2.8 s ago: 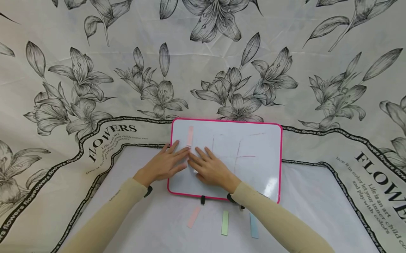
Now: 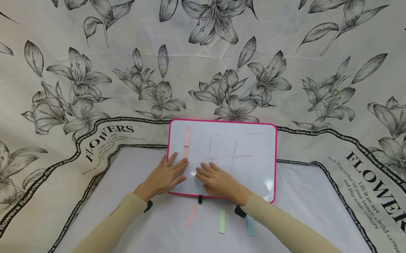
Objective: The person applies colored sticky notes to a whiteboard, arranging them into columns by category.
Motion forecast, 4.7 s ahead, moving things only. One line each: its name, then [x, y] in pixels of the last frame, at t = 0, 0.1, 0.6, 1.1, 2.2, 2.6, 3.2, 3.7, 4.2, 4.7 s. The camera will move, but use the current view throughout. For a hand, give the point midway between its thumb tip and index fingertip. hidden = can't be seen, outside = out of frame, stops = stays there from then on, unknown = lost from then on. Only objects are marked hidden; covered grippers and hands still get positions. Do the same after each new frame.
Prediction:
left hand: [194, 169] [192, 174] [190, 202] [178, 214] [176, 213] [176, 214] [177, 215] [183, 224] [195, 228] [195, 228]
right hand: [206, 180] [208, 184] [205, 206] [194, 221] [192, 223] [192, 224] [198, 220] [198, 208] stops

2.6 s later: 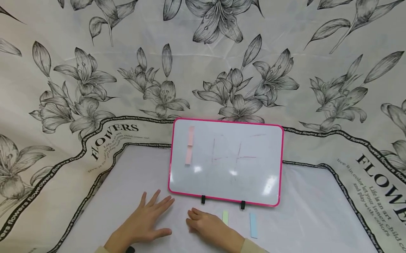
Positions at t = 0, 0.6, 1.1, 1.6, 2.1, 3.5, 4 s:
pink sticky note: hidden hidden hidden [194, 213] [194, 211] [193, 203] [197, 203]
left hand: [179, 214] [179, 215] [185, 224] [197, 229] stops
right hand: [194, 224] [201, 220] [200, 208] [200, 208] [199, 207] [201, 197] [207, 199]

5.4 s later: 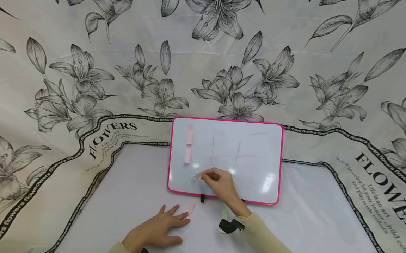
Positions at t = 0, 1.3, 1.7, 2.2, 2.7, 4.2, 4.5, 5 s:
pink sticky note: [198, 176] [185, 170] [186, 171] [185, 175] stops
left hand: [193, 229] [192, 230] [193, 229] [192, 230] [192, 229] [178, 196] [182, 191] [193, 182]
right hand: [207, 175] [195, 172] [194, 172] [192, 178] [191, 182] [195, 186] [195, 188] [195, 191]

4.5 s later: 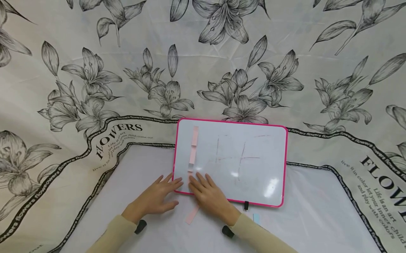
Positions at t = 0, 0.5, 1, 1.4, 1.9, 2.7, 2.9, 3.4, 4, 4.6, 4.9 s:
left hand: [187, 192] [197, 183] [198, 181] [196, 182] [194, 184] [197, 184] [195, 183] [199, 184] [197, 193] [202, 216] [209, 218]

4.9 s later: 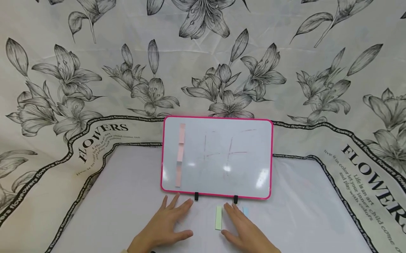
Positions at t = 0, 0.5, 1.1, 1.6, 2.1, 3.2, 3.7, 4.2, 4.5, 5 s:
left hand: [198, 215] [204, 216] [212, 221] [214, 224] [218, 228] [216, 230] [221, 228] [220, 231] [221, 233] [223, 233]

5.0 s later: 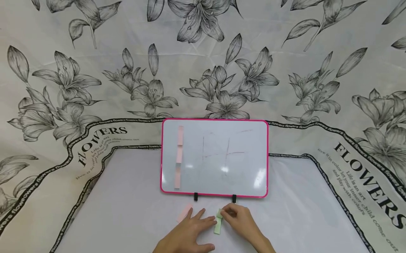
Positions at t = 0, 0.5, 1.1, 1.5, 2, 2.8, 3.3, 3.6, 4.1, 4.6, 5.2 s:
green sticky note: [219, 214] [220, 213] [220, 215] [224, 203] [222, 168] [219, 138] [216, 129] [215, 128] [214, 127] [213, 132] [213, 134]
left hand: [222, 231] [224, 237] [225, 240] stops
right hand: [226, 211] [228, 209] [228, 211] [233, 196] [231, 163] [227, 135] [226, 126] [224, 126] [223, 125] [221, 133] [219, 142]

